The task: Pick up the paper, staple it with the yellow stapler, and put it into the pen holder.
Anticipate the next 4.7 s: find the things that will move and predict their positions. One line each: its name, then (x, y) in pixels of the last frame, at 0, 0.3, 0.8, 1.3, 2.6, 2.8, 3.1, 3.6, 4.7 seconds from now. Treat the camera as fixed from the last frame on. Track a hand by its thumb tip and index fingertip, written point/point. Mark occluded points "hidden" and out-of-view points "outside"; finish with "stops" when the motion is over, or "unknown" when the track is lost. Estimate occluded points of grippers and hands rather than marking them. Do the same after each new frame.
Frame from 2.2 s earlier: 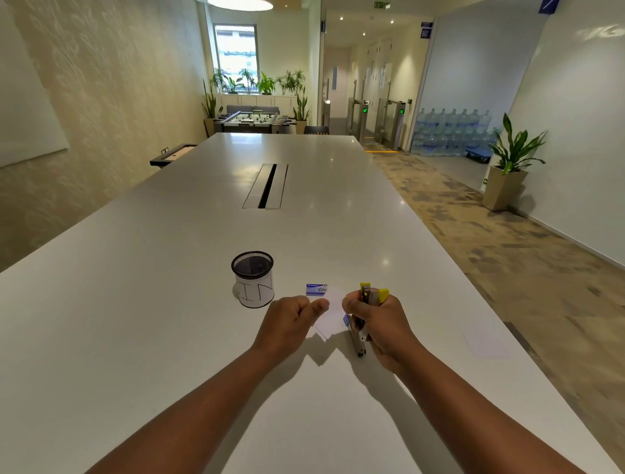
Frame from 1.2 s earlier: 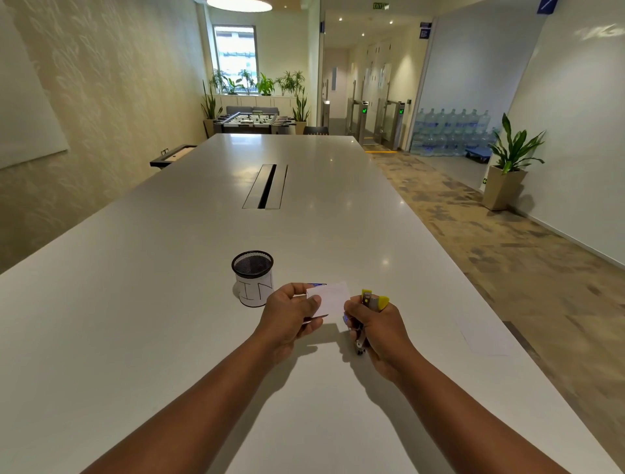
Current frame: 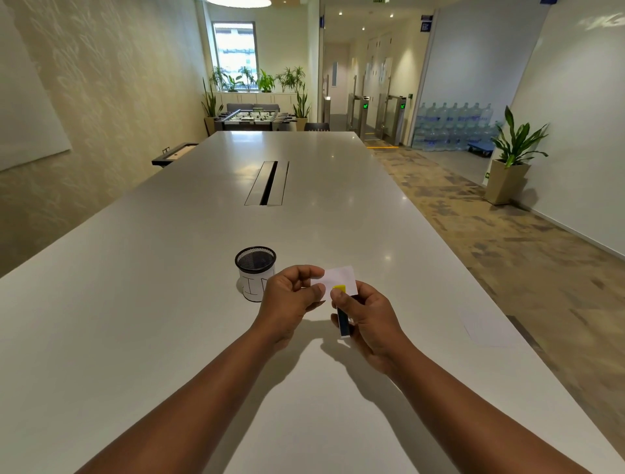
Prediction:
small white paper: (335, 281) (337, 285) (336, 287) (334, 288) (330, 277) (333, 270) (334, 265) (347, 252) (342, 267)
yellow stapler: (343, 311) (342, 312) (338, 314) (341, 316) (387, 319) (390, 325) stops
left hand: (323, 289)/(323, 275) (325, 292)/(325, 278) (324, 293)/(323, 280) (326, 294)/(322, 281) (319, 282)/(319, 269) (312, 274)/(322, 262) (316, 271)/(324, 250) (333, 261)/(329, 262) (327, 270)/(337, 261)
right hand: (334, 291)/(330, 285) (332, 292)/(329, 286) (327, 294)/(324, 289) (327, 292)/(326, 291) (378, 308)/(400, 315) (362, 284)/(374, 254) (348, 273)/(344, 269) (341, 267)/(341, 267) (361, 268)/(357, 261)

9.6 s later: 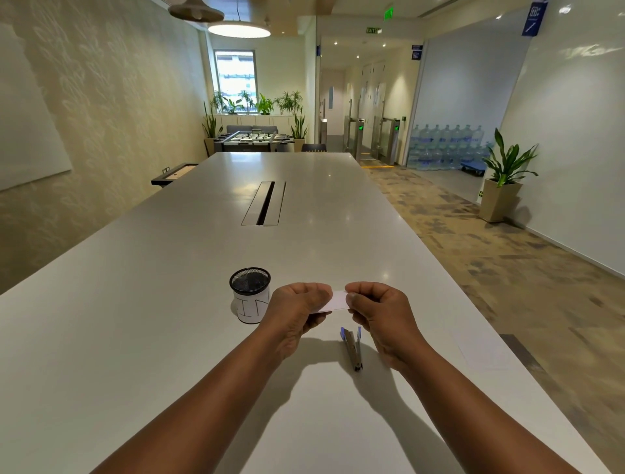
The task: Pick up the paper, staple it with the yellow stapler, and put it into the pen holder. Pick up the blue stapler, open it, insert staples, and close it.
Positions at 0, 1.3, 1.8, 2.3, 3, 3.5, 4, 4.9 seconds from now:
small white paper: (336, 301) (331, 308) (278, 268) hidden hidden hidden hidden hidden
blue stapler: (352, 349) (352, 349) (352, 349) (352, 349) (352, 349) (340, 339) (333, 338) (330, 349)
left hand: (329, 294)/(328, 292) (289, 331)/(296, 328) (211, 339)/(219, 344) (210, 334)/(221, 331) (265, 349)/(273, 352) (319, 341)/(318, 319) (325, 339)/(330, 346) (306, 323)/(314, 327)
right hand: (350, 300)/(346, 292) (349, 308)/(346, 299) (299, 264)/(289, 261) (263, 277)/(253, 275) (343, 332)/(348, 314) (344, 346)/(345, 332) (324, 340)/(330, 345) (343, 339)/(345, 345)

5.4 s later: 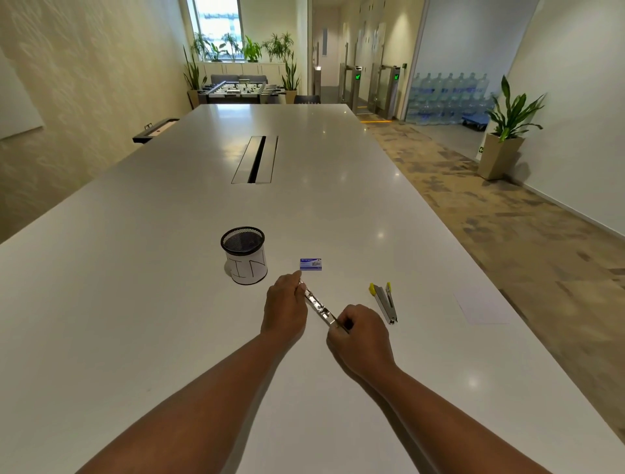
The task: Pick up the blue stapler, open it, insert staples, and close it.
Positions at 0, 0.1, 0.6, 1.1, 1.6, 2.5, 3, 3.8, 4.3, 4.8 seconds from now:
blue stapler: (330, 320) (331, 320) (330, 321) (334, 333) stops
left hand: (299, 283)/(299, 272) (299, 287)/(303, 275) (309, 293)/(305, 271) (312, 295)/(312, 275) (314, 297)/(319, 298) (315, 297)/(320, 303) (315, 295)/(320, 299) (308, 280)/(306, 262) (315, 265)/(315, 257) (313, 266)/(316, 263)
right hand: (339, 328)/(343, 333) (339, 331)/(345, 334) (335, 318)/(345, 331) (327, 322)/(324, 285) (325, 323)/(318, 288) (327, 325)/(326, 307) (325, 324)/(326, 312) (343, 283)/(340, 266) (323, 272)/(327, 250) (321, 267)/(320, 261)

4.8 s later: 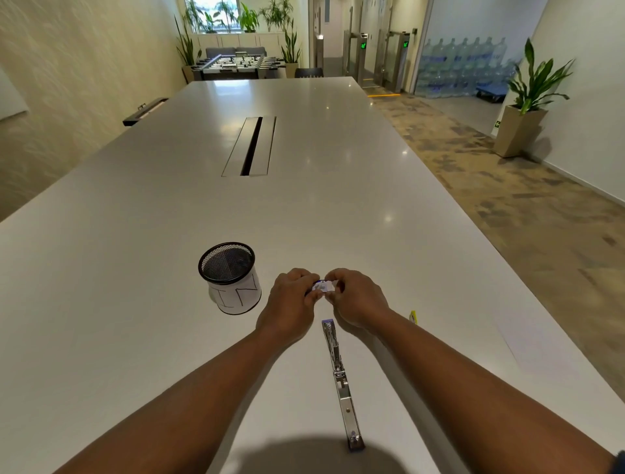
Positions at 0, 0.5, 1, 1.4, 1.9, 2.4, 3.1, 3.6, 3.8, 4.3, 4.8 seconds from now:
left hand: (317, 288)/(320, 282) (314, 286)/(317, 279) (314, 285)/(316, 279) (315, 285)/(316, 278) (315, 285)/(318, 278) (318, 287)/(320, 280) (319, 287)/(324, 281) (319, 286)/(324, 280) (319, 286)/(323, 278) (319, 287)/(317, 270) (305, 287)/(316, 286)
right hand: (327, 289)/(325, 280) (341, 284)/(334, 279) (336, 286)/(338, 292) (332, 298)/(336, 305) (345, 285)/(337, 287) (334, 288)/(334, 293) (332, 288)/(328, 295) (334, 289)/(326, 293) (333, 290)/(325, 294) (329, 306)/(332, 310) (336, 311)/(331, 312)

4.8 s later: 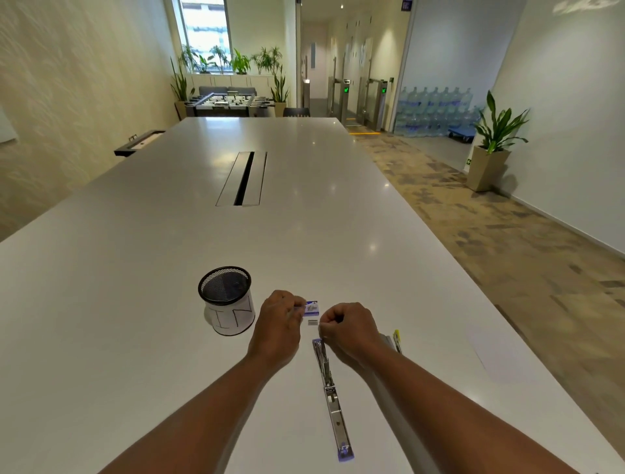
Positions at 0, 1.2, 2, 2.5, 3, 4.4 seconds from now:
short strip of staples: (312, 322) (312, 338) (322, 353) (323, 356) (324, 357) hidden
left hand: (297, 308)/(307, 307) (308, 337)/(312, 336) (317, 349)/(324, 352) (318, 347)/(324, 349) (319, 350)/(324, 353) (312, 346)/(314, 346)
right hand: (326, 330)/(321, 332) (333, 363)/(330, 350) (326, 379)/(335, 384) (324, 380)/(332, 382) (325, 380)/(332, 381) (323, 378)/(322, 357)

